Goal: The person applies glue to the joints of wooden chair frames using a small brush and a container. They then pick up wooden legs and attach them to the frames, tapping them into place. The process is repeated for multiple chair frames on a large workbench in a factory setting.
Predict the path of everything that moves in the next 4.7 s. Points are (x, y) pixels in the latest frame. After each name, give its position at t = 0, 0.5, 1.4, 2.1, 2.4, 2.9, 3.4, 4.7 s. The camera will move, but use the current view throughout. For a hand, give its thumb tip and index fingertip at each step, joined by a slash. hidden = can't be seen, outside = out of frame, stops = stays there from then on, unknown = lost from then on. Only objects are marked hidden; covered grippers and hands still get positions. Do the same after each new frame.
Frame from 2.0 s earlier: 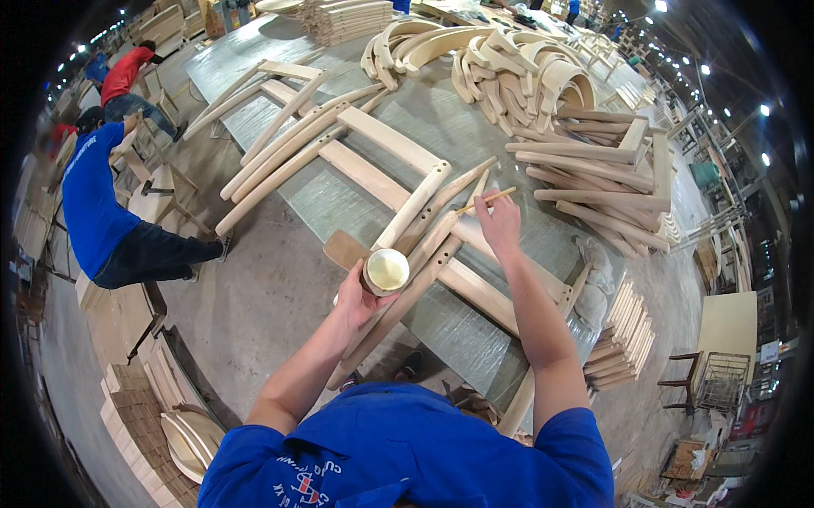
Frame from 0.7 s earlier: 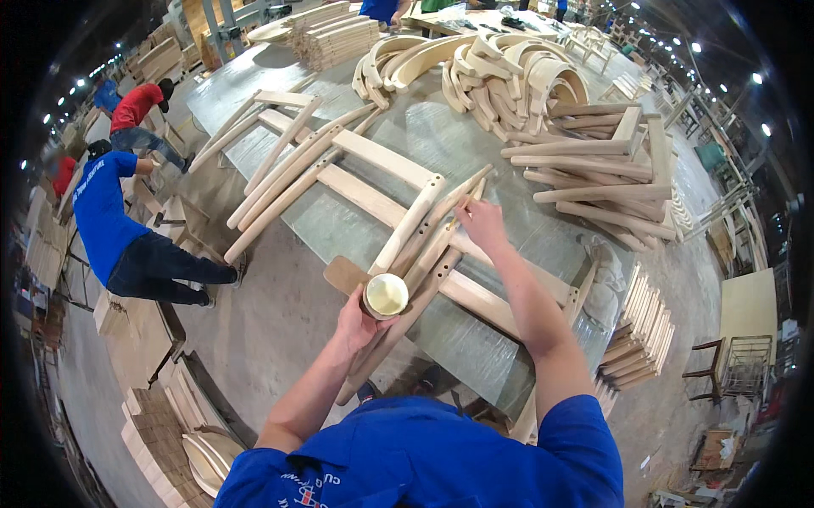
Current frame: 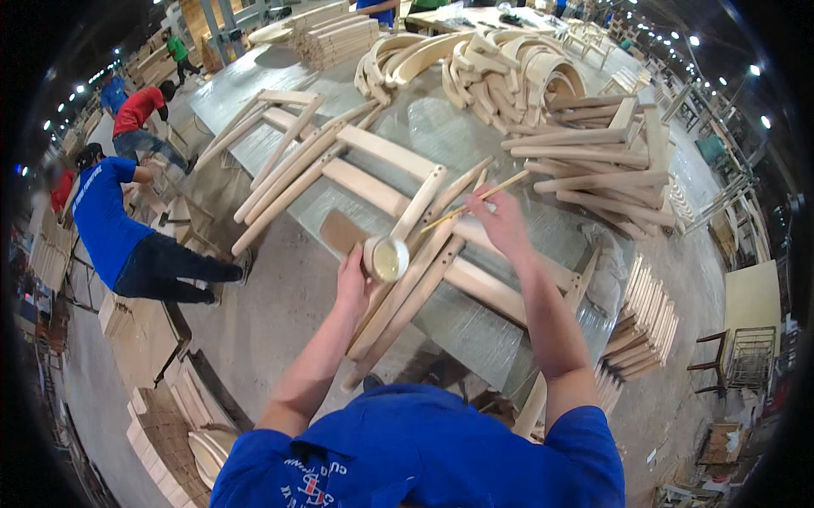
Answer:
glue cup with flat brown base: (384, 259) (405, 239) (421, 248) (384, 272) (384, 274) (385, 277) (385, 277) (497, 260)
thin wooden glue brush: (477, 201) (477, 234) (508, 244) (477, 241) (481, 238) (479, 233) (469, 236) (563, 288)
left hand: (357, 245)/(366, 244) (372, 222)/(384, 217) (395, 236)/(414, 235) (357, 263)/(378, 260) (358, 266)/(378, 263) (360, 268)/(381, 267) (360, 266)/(381, 265) (475, 242)/(494, 246)
right hand: (469, 200)/(468, 202) (471, 227)/(470, 230) (512, 239)/(510, 240) (467, 243)/(471, 244) (472, 238)/(480, 238) (467, 239)/(472, 239) (454, 246)/(460, 246) (569, 289)/(572, 287)

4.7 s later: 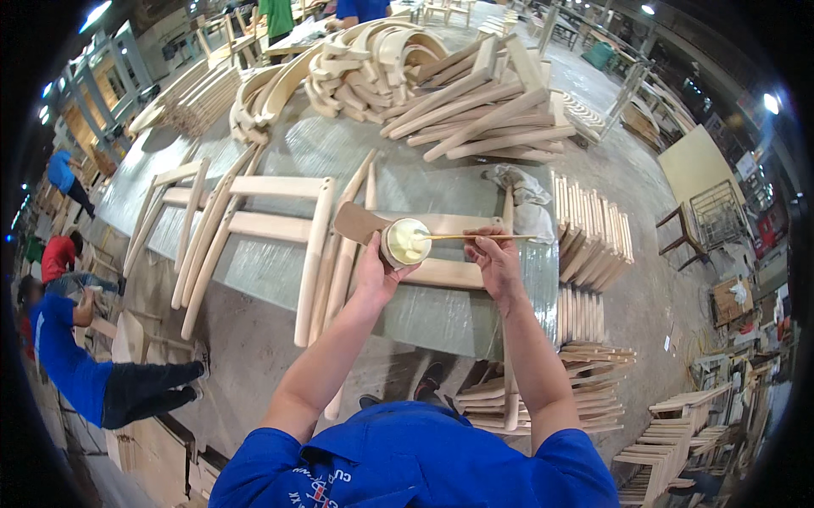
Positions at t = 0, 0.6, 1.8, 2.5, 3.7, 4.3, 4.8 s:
glue cup with flat brown base: (404, 241) (475, 234) (430, 294) (421, 292) (373, 347) (389, 366) (393, 366)
thin wooden glue brush: (476, 236) (543, 216) (512, 203) (512, 197) hidden hidden hidden
left hand: (376, 234)/(397, 230) (454, 223)/(468, 226) (410, 279)/(429, 283) (402, 277)/(421, 280) (350, 330)/(369, 330) (367, 354)/(382, 353) (369, 352)/(384, 351)
right hand: (482, 234)/(484, 232) (552, 209)/(552, 212) (507, 206)/(512, 205) (505, 203)/(509, 204) (533, 304)/(539, 290) unknown

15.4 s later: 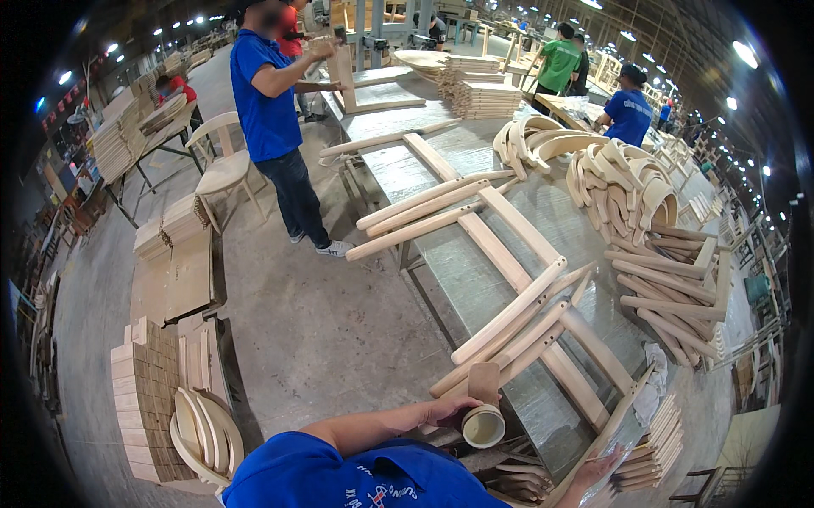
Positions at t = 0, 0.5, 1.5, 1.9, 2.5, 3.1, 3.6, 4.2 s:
glue cup with flat brown base: (483, 425) (482, 425) (481, 425) (482, 424) (483, 424) (493, 427) (553, 425) (557, 422)
left hand: (481, 405)/(497, 402) (484, 404)/(501, 403) (485, 402)/(499, 407) (485, 403)/(499, 407) (483, 403)/(497, 404) (491, 404)/(495, 416) (535, 412)/(532, 420) (465, 362)/(454, 367)

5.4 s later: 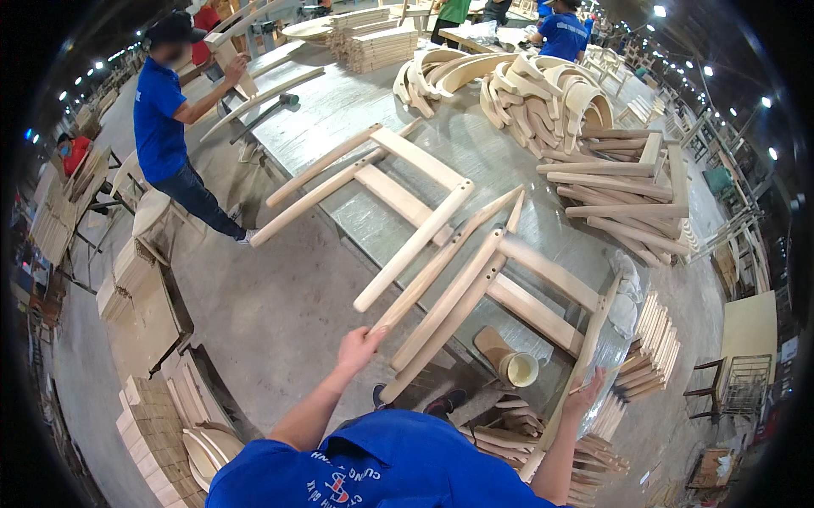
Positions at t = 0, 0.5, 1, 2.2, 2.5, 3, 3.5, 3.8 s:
glue cup with flat brown base: (516, 368) (516, 368) (516, 368) (516, 368) (530, 336) (590, 356) (619, 356) (619, 346)
thin wooden glue brush: (579, 389) (578, 386) (579, 386) (602, 405) (604, 424) (601, 376) (614, 360) (620, 365)
stacked pair of wooden chair frames: (401, 203) (337, 160) (317, 134) (331, 136) stops
left hand: (382, 330)/(374, 342) (317, 260)/(314, 272) (317, 238)/(305, 224) (471, 343)/(483, 315) (491, 298)/(487, 287) (538, 312)/(539, 312) (556, 310)/(559, 311) (565, 310)/(567, 311)
right hand: (581, 378)/(599, 364) (581, 378)/(600, 364) (579, 376)/(601, 366) (600, 407)/(604, 398) (607, 425)/(607, 419) (596, 368)/(591, 368) (620, 355)/(613, 356) (621, 360)/(620, 360)

